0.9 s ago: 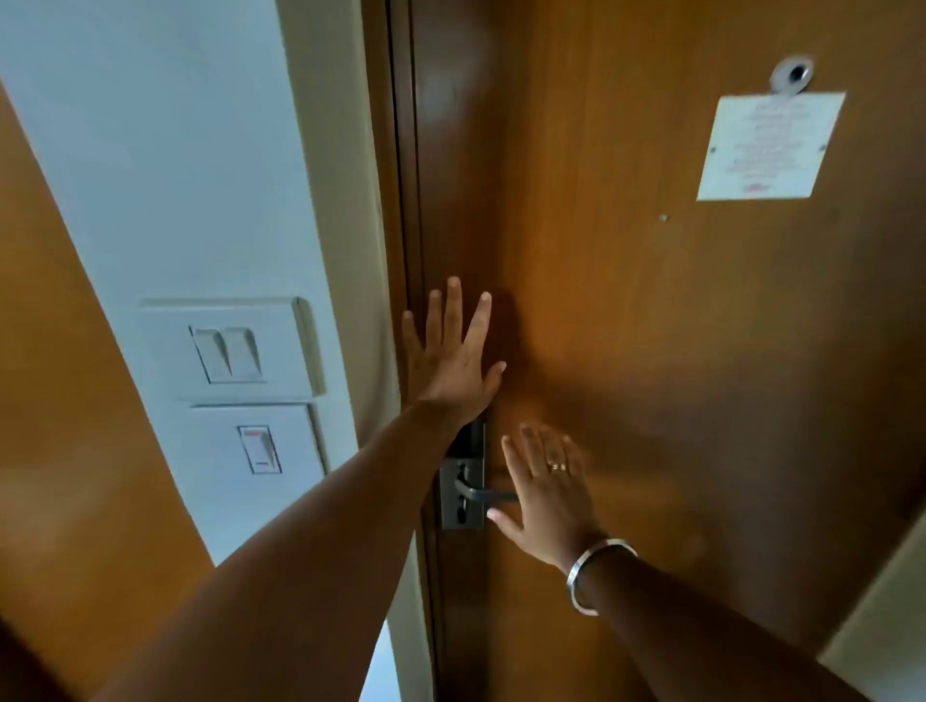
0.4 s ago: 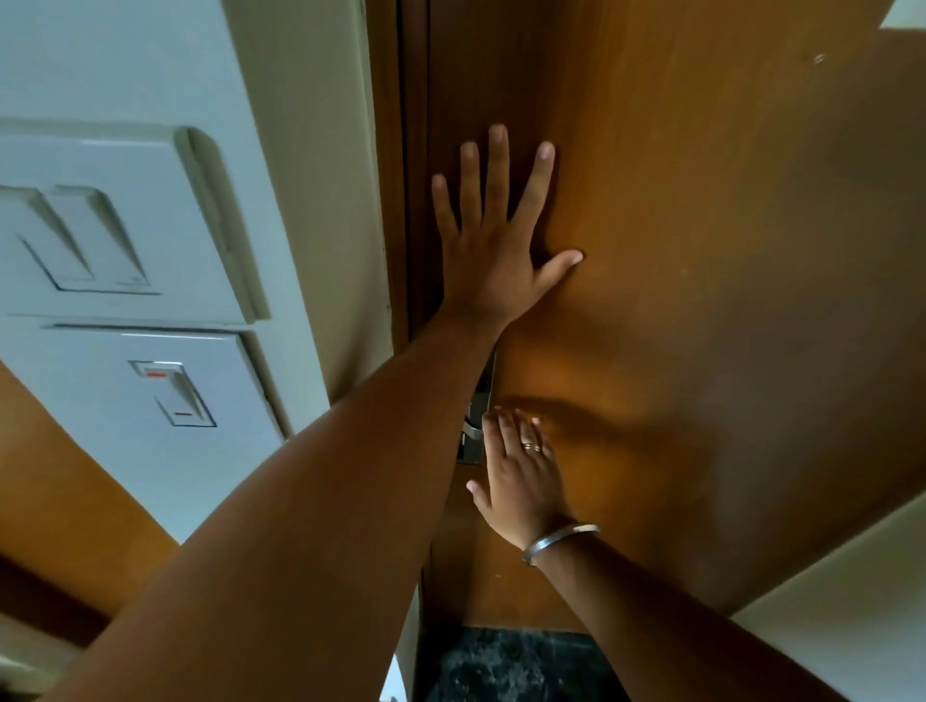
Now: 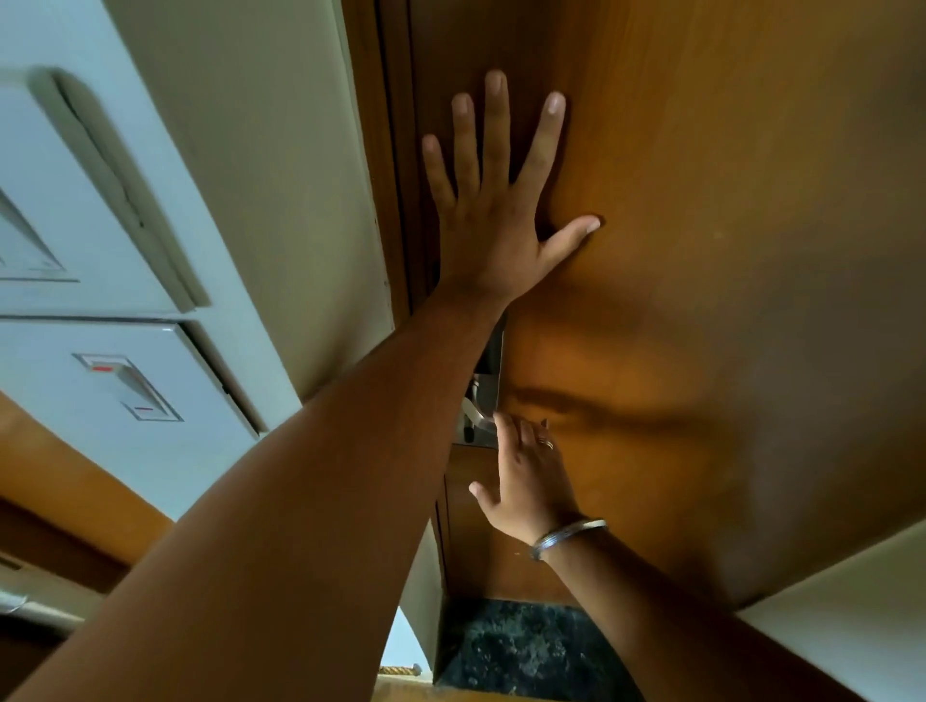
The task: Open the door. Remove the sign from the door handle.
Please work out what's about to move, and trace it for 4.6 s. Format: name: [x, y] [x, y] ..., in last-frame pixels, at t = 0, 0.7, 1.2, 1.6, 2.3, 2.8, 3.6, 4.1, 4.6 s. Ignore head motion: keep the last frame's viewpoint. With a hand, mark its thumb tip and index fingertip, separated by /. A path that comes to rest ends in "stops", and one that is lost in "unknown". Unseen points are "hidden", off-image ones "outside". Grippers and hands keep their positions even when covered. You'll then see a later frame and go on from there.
brown wooden door: [666, 275] [756, 271] [851, 354] outside hidden hidden outside outside [914, 415]
left hand: [597, 214]/[530, 117] [604, 276]/[553, 146] [471, 612]/[442, 488] outside/[538, 601] outside outside outside [630, 674]/[653, 648] [241, 552]/[300, 539]
right hand: [467, 482]/[491, 413] [483, 559]/[509, 506] outside/[567, 690] unknown

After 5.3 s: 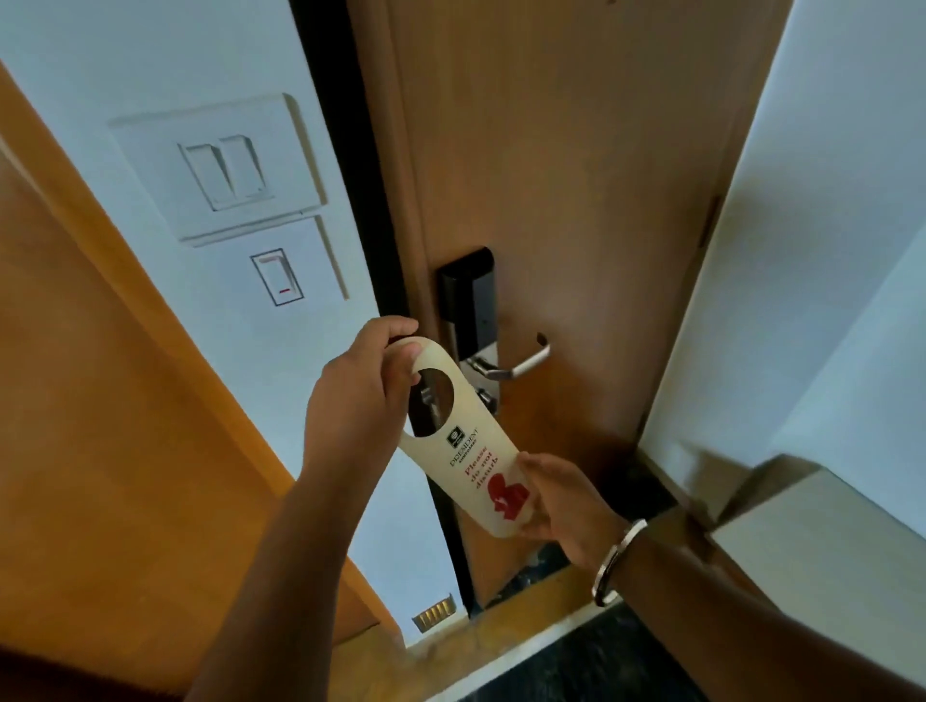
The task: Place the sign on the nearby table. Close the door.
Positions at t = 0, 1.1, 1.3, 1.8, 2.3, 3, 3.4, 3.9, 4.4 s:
brown wooden door: [564, 232] [564, 232] [564, 232] [564, 232] [564, 232] [677, 18] outside outside [531, 32]
white do-not-disturb hanger sign: [466, 441] [854, 578] [854, 600] [836, 613] hidden hidden hidden hidden hidden
left hand: [409, 342]/[410, 329] [806, 530]/[782, 491] [805, 544]/[787, 509] [783, 554]/[776, 517] [691, 440]/[677, 392] [497, 177]/[455, 83] [468, 161]/[430, 59] [449, 151]/[411, 56] [442, 156]/[413, 57]
right hand: [514, 459]/[510, 464] outside outside outside [762, 481]/[744, 427] [515, 152]/[527, 72] [479, 148]/[502, 58] [462, 144]/[480, 59] [475, 155]/[477, 69]

